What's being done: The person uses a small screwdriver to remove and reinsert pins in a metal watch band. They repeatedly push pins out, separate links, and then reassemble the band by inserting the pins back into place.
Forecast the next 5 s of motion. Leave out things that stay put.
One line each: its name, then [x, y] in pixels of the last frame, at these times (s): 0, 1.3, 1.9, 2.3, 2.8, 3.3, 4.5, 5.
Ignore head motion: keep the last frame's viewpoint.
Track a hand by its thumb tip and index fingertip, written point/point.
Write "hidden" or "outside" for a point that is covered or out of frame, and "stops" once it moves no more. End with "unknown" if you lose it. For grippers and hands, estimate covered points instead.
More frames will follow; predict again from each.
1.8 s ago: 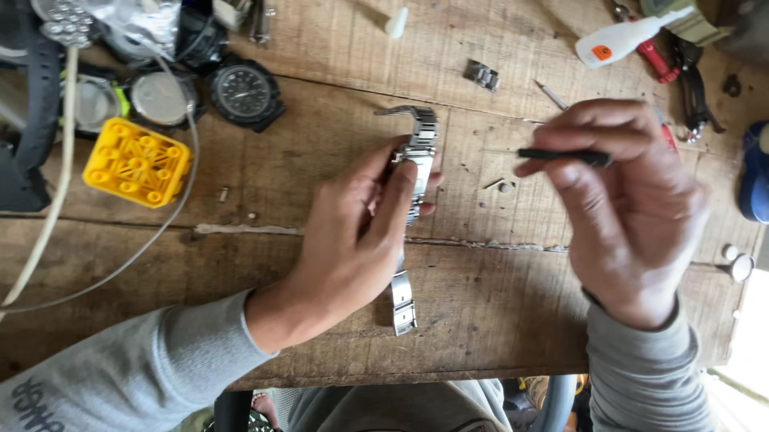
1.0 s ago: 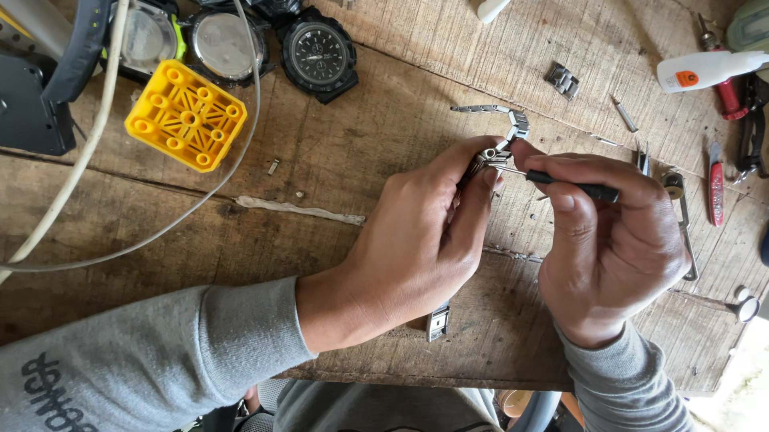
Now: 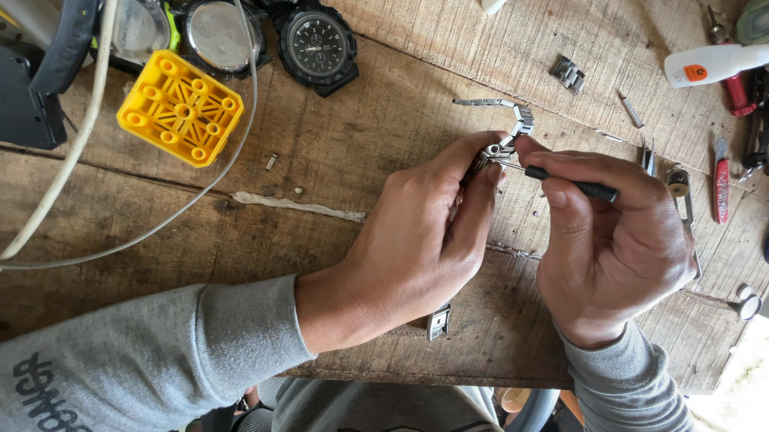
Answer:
small black screwdriver: [558, 180] [557, 189] [550, 200] [559, 195] [562, 185] [561, 183] [558, 189] [560, 191]
right hand: [563, 176]/[561, 165] [561, 177]/[568, 174] [550, 189]/[550, 186] [562, 185]/[571, 179] [584, 180]/[583, 173] [582, 176]/[577, 171] [581, 185]/[584, 182] [583, 184]/[585, 186]

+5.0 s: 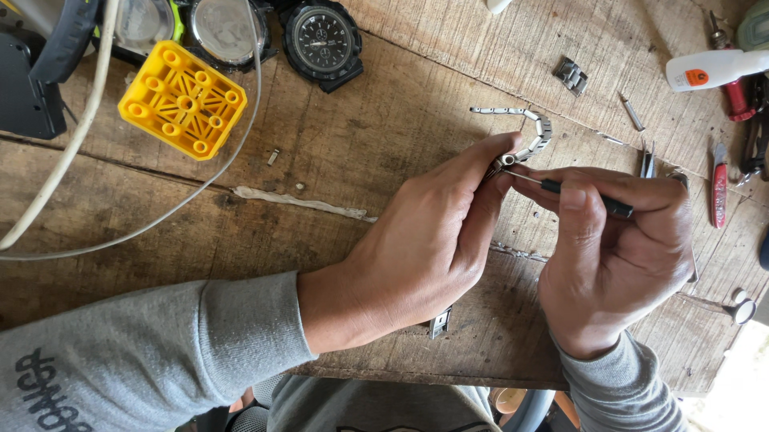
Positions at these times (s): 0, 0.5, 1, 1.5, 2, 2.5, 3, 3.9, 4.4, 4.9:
left hand: [506, 182]/[525, 135] [508, 184]/[528, 136] [504, 184]/[525, 135] [504, 184]/[523, 134] [504, 182]/[521, 135] [502, 183]/[523, 138] [506, 180]/[524, 147] [508, 185]/[528, 154] [507, 185]/[526, 148] [508, 190]/[531, 152]
right hand: [587, 184]/[588, 186] [587, 183]/[589, 189] [584, 186]/[588, 185] [578, 189]/[585, 191] [566, 185]/[587, 192] [569, 184]/[578, 184] [560, 186]/[576, 186] [578, 178]/[580, 180] [587, 184]/[581, 184] [570, 190]/[580, 187]

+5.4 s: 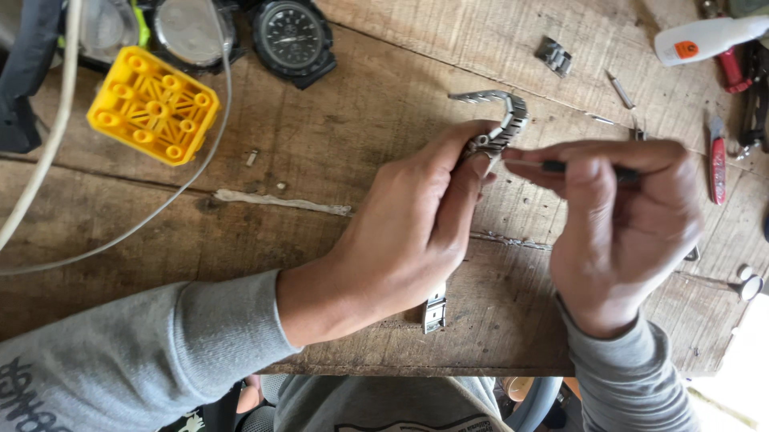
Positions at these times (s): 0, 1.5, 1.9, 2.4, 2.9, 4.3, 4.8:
silver metal-band watch: [484, 149] [477, 124] [487, 128] [491, 137] [488, 139] [480, 143] [476, 142]
small black screwdriver: [562, 167] [558, 178] [563, 175] [551, 192] [559, 179] [555, 181] [554, 182]
left hand: [481, 168]/[506, 139] [471, 142]/[485, 76] [481, 151]/[499, 77] [500, 169]/[502, 79] [497, 165]/[503, 77] [487, 171]/[503, 93] [484, 168]/[495, 91]
right hand: [589, 154]/[578, 149] [521, 154]/[527, 154] [522, 158]/[539, 152] [504, 136]/[515, 135] [513, 128]/[518, 130] [507, 129]/[512, 132] [498, 132]/[501, 132]

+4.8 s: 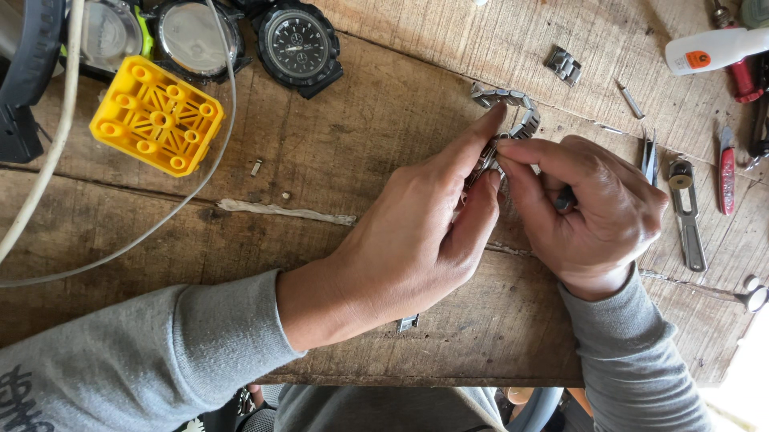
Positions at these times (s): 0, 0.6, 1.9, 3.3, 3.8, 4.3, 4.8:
silver metal-band watch: [487, 157] [487, 155] [498, 153] [497, 156] [499, 158] [506, 163] [507, 163]
left hand: [495, 184]/[507, 106] [500, 182]/[521, 109] [506, 177]/[525, 118] [503, 183]/[527, 121] [504, 182]/[524, 122] [509, 187]/[527, 129] [509, 188]/[528, 130]
right hand: [509, 146]/[512, 146] [517, 156]/[520, 138] [580, 197]/[610, 194] [570, 182]/[604, 183] [560, 178]/[609, 182] [567, 167]/[586, 185] [568, 173]/[556, 181]

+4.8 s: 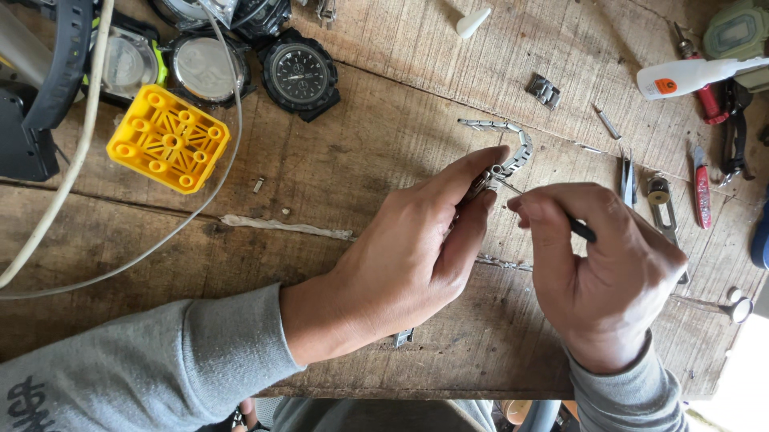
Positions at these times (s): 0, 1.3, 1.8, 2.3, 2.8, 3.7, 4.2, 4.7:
small black screwdriver: [553, 214] [551, 209] [550, 208] [550, 210] [550, 223] [533, 222] [536, 227] [539, 229]
left hand: [491, 203]/[508, 149] [492, 201]/[512, 159] [494, 202]/[511, 169] [495, 201]/[515, 169] [491, 205]/[512, 160] [489, 207]/[511, 155] [487, 207]/[510, 159] [486, 210]/[512, 166]
right hand: [545, 188]/[536, 196] [547, 192]/[537, 189] [550, 191]/[538, 191] [551, 191]/[540, 194] [546, 200]/[532, 194] [531, 212]/[525, 201] [534, 207]/[519, 209] [537, 210]/[526, 215]

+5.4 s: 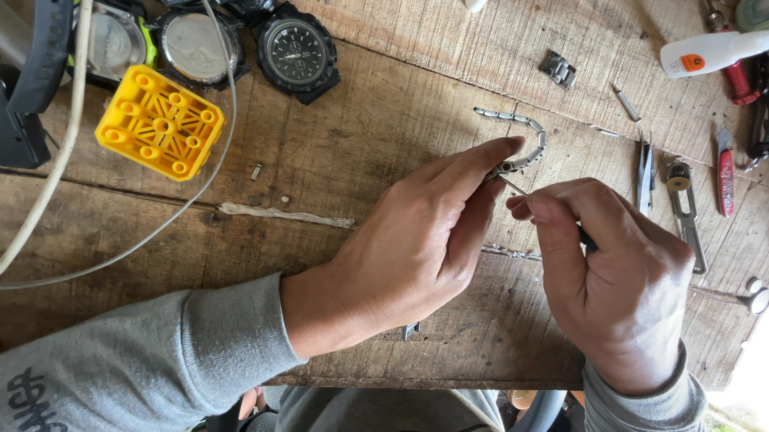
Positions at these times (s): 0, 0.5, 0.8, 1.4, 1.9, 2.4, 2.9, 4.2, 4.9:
small black screwdriver: [550, 214] [551, 209] [538, 199] [548, 211] [544, 219] [540, 213] [545, 216] [542, 211] [546, 224]
left hand: [498, 197]/[522, 141] [496, 196]/[520, 144] [497, 194]/[519, 144] [499, 200]/[524, 147] [498, 199]/[521, 157] [496, 202]/[522, 157] [499, 200]/[522, 158] [495, 205]/[528, 154] [500, 205]/[524, 160]
right hand: [550, 194]/[531, 203] [543, 208]/[559, 189] [540, 201]/[547, 202] [537, 203]/[544, 204] [530, 211]/[544, 210] [531, 210]/[553, 222] [531, 209]/[546, 214] [531, 210]/[548, 211] [523, 228]/[548, 205]

